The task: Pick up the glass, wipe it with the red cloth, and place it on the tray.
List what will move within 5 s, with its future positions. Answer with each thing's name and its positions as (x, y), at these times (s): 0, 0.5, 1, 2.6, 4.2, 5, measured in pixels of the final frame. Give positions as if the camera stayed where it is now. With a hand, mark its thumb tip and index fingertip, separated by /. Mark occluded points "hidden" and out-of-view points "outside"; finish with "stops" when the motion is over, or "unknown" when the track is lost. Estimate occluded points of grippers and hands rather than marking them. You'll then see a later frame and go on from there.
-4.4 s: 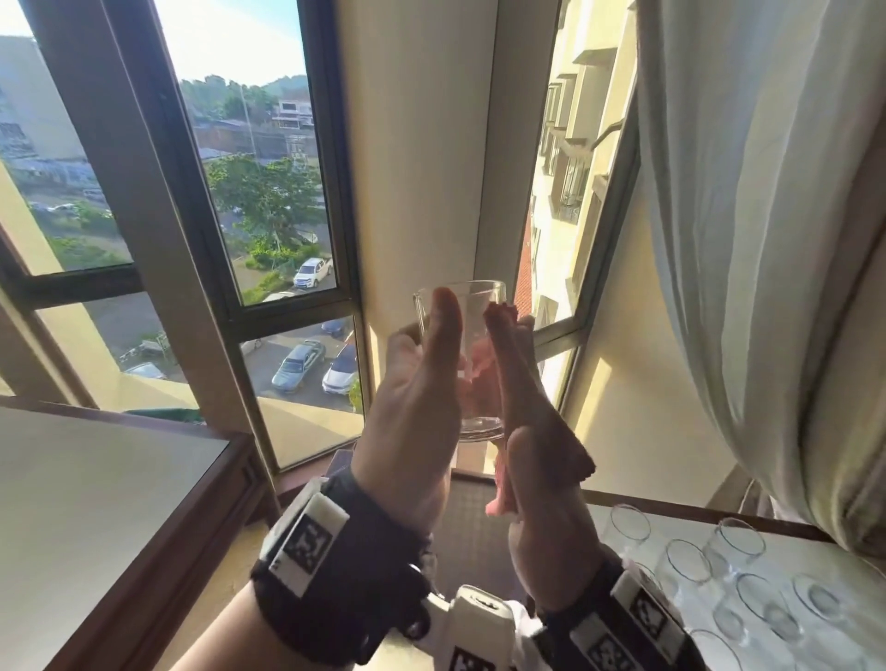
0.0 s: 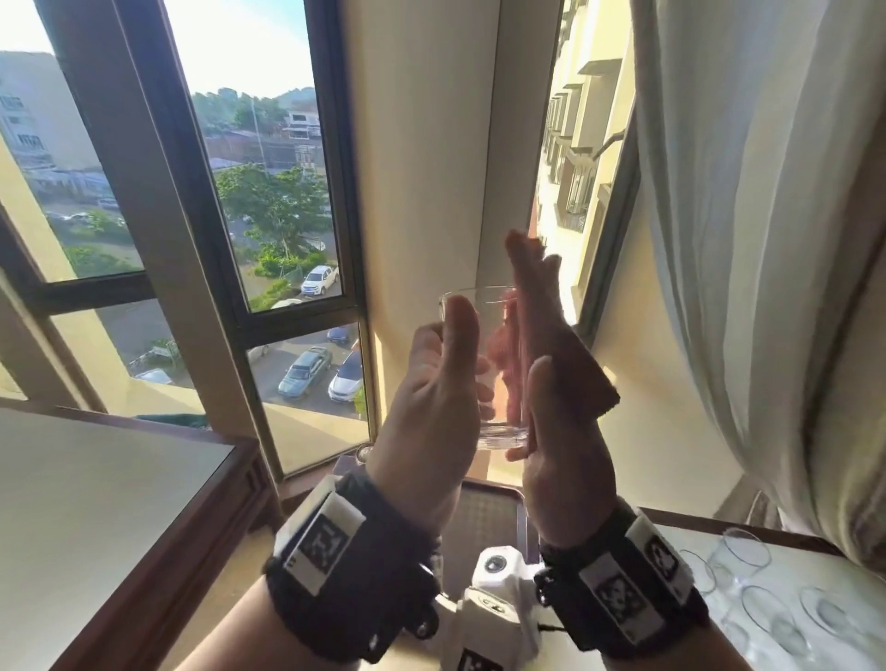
clear drinking glass: (489, 368) (490, 368) (492, 367) (482, 365) (478, 361) (501, 388)
red cloth: (554, 346) (555, 365) (556, 383) (538, 414) (516, 403) (566, 372)

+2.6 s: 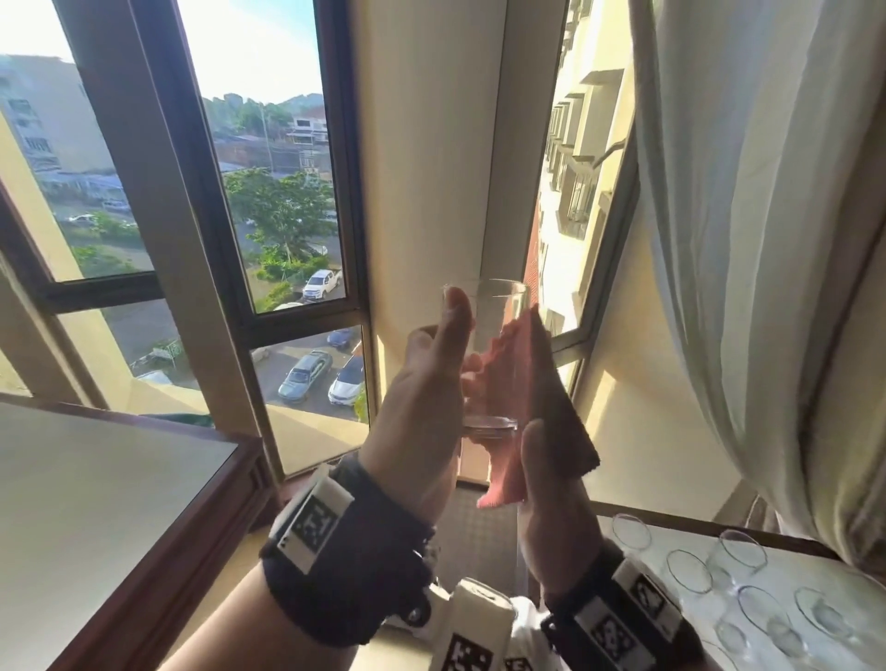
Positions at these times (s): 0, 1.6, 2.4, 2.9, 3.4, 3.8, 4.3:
clear drinking glass: (487, 358) (483, 354) (505, 381) (485, 338) (487, 351) (485, 370) (487, 350)
red cloth: (540, 404) (519, 393) (567, 364) (505, 453) (551, 402) (540, 320) (561, 335)
left hand: (456, 294)/(484, 325) (462, 291)/(523, 326) (477, 317)/(514, 348) (542, 314)/(495, 275) (515, 385)/(461, 310) (523, 409)/(476, 331) (522, 378)/(475, 312)
right hand: (517, 447)/(486, 443) (525, 421)/(477, 372) (566, 380)/(506, 362) (532, 441)/(503, 394) (606, 376)/(549, 350) (546, 335)/(514, 316) (539, 364)/(529, 314)

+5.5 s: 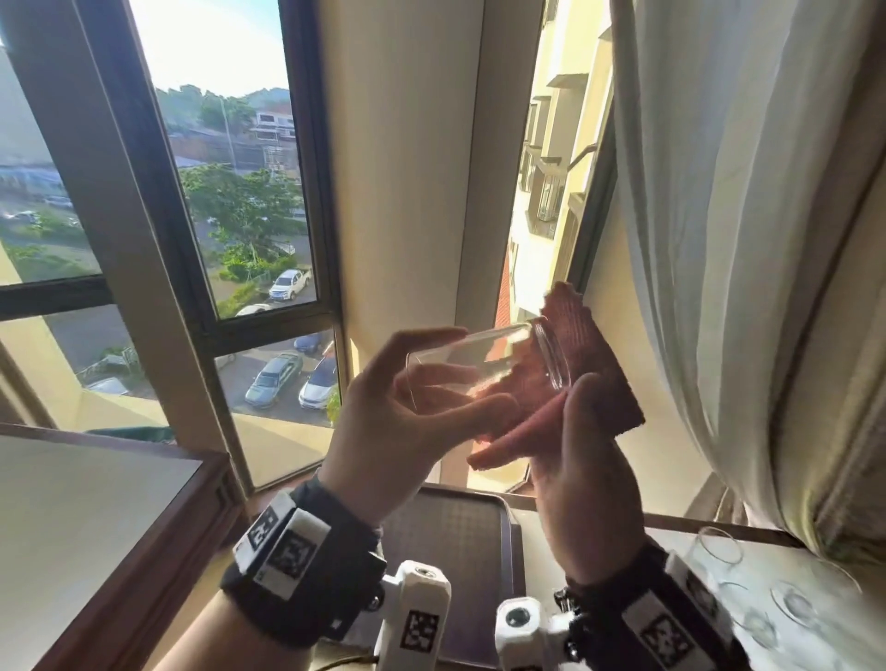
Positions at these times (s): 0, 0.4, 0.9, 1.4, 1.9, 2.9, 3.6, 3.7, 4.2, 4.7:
clear drinking glass: (487, 371) (496, 412) (497, 367) (483, 320) (520, 314) (513, 351) (523, 346) (514, 339) (508, 349) (496, 358)
red cloth: (574, 376) (531, 340) (536, 349) (541, 357) (529, 357) (514, 401) (518, 392) (516, 379) (509, 389) (514, 401)
left hand: (512, 420)/(462, 334) (521, 460)/(489, 361) (530, 416)/(486, 356) (504, 317)/(510, 337) (543, 324)/(540, 348) (522, 359)/(524, 377) (533, 345)/(524, 377) (528, 333)/(520, 373) (518, 346)/(522, 368) (513, 362)/(515, 379)
right hand: (561, 388)/(507, 385) (537, 350)/(497, 337) unknown

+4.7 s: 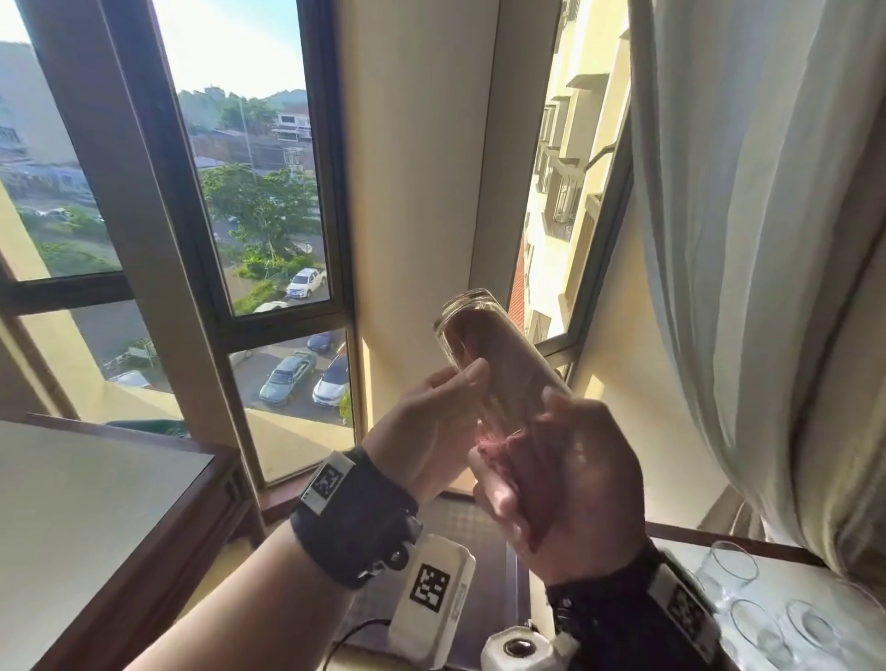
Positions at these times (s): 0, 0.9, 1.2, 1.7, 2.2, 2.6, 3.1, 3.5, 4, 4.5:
clear drinking glass: (500, 362) (506, 392) (488, 374) (490, 357) (501, 351) (499, 366) (515, 339) (534, 370) (537, 376) (559, 393)
red cloth: (515, 408) (510, 430) (495, 393) (500, 384) (508, 393) (510, 407) (534, 377) (533, 406) (537, 411) (562, 423)
left hand: (515, 367)/(520, 384) (494, 377)/(515, 370) (496, 352)/(491, 378) (491, 332)/(490, 359) (498, 330)/(505, 356) (487, 342)/(504, 352) (487, 313)/(524, 355) (533, 365)/(531, 371) (548, 370)/(541, 385) (564, 391)/(556, 406)
right hand: (530, 394)/(470, 393) (441, 494)/(439, 434) (478, 447)/(461, 412) (487, 431)/(485, 452) (465, 438)/(468, 436) (546, 380)/(462, 367) (495, 397)/(516, 424) (463, 455)/(480, 426) (474, 459)/(480, 424) (510, 478)/(510, 429)

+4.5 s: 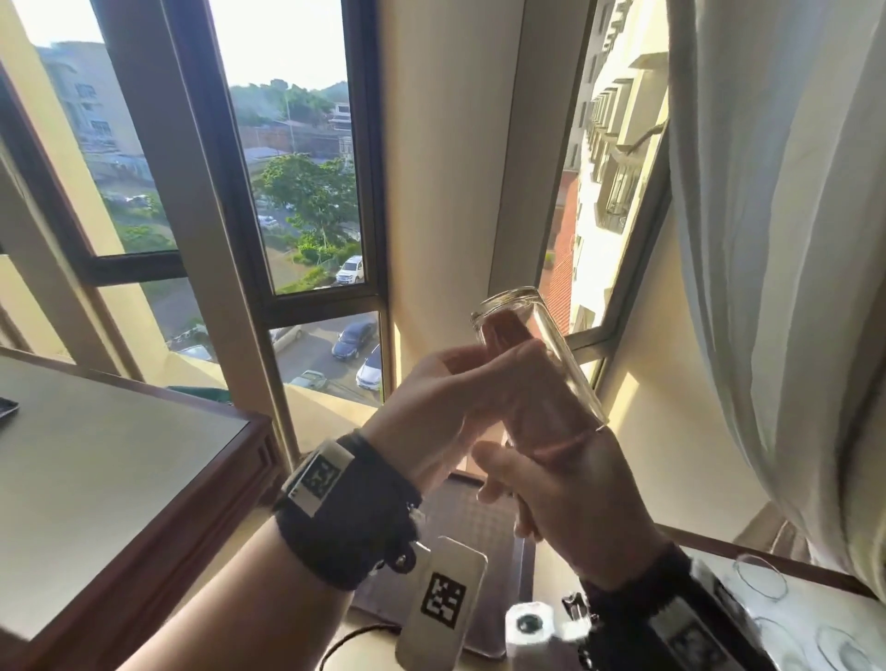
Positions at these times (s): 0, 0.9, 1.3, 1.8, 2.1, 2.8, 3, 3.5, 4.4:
clear drinking glass: (540, 371) (384, 387) (337, 466) (336, 499) (341, 502) stops
red cloth: (540, 401) (446, 449) (420, 492) (413, 558) (423, 567) (493, 592) (572, 593) outside (769, 525)
clear drinking glass: hidden hidden hidden hidden hidden hidden outside outside (812, 561)
left hand: (540, 367)/(540, 385) (387, 384)/(397, 380) (359, 470)/(341, 451) (353, 514)/(332, 491) (356, 519)/(336, 495) (389, 508)/(356, 480) (481, 573)/(467, 536) outside (690, 472)/(705, 496)
right hand: (481, 451)/(488, 403) (415, 472)/(416, 447) (418, 496)/(404, 467) (421, 574)/(396, 535) (439, 561)/(407, 536) (505, 563)/(478, 554) (581, 570)/(569, 567) (854, 670)/outside (784, 494)/(763, 503)

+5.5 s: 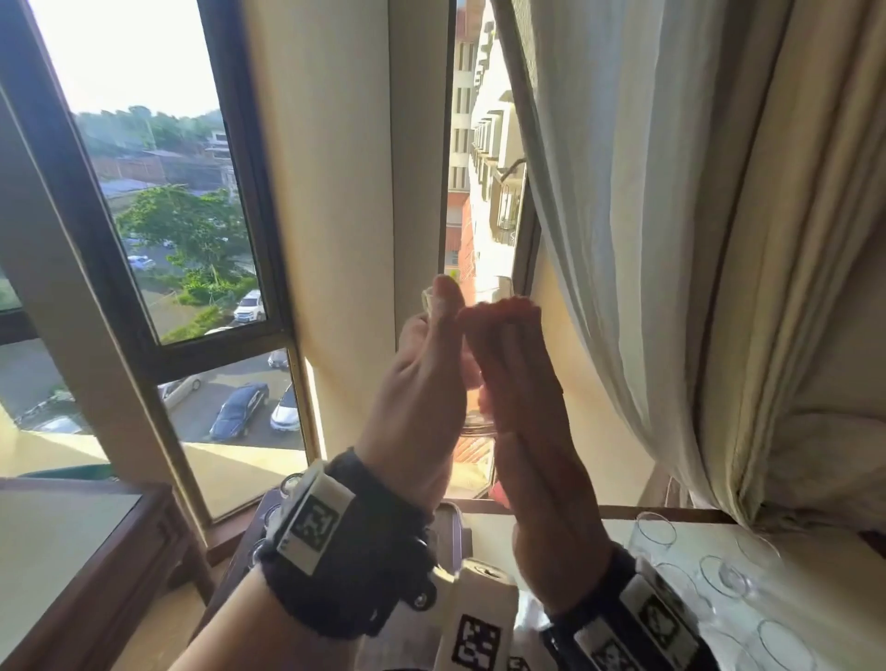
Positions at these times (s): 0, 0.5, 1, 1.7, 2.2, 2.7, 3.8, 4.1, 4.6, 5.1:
red cloth: (519, 387) (504, 349) (525, 340) (507, 371) (507, 355) (530, 337) (559, 334) (517, 376) (500, 389) (491, 413)
clear drinking glass: (464, 360) (456, 325) (470, 344) (446, 351) (450, 364) (467, 364) (496, 387) (464, 365) (450, 348) (434, 312)
left hand: (454, 283)/(488, 320) (466, 275)/(485, 300) (442, 266)/(499, 318) (432, 268)/(480, 323) (441, 278)/(470, 321) (448, 276)/(481, 312) (488, 316)/(521, 346) (445, 291)/(466, 318) (440, 307)/(464, 311) (493, 278)/(411, 293)
right hand: (500, 419)/(490, 335) (488, 394)/(464, 320) (546, 377)/(493, 339) (481, 411)/(456, 423) (501, 386)/(473, 348) (510, 372)/(460, 336) (569, 358)/(502, 325) (502, 410)/(451, 395) (473, 408)/(456, 397) (488, 437)/(447, 393)

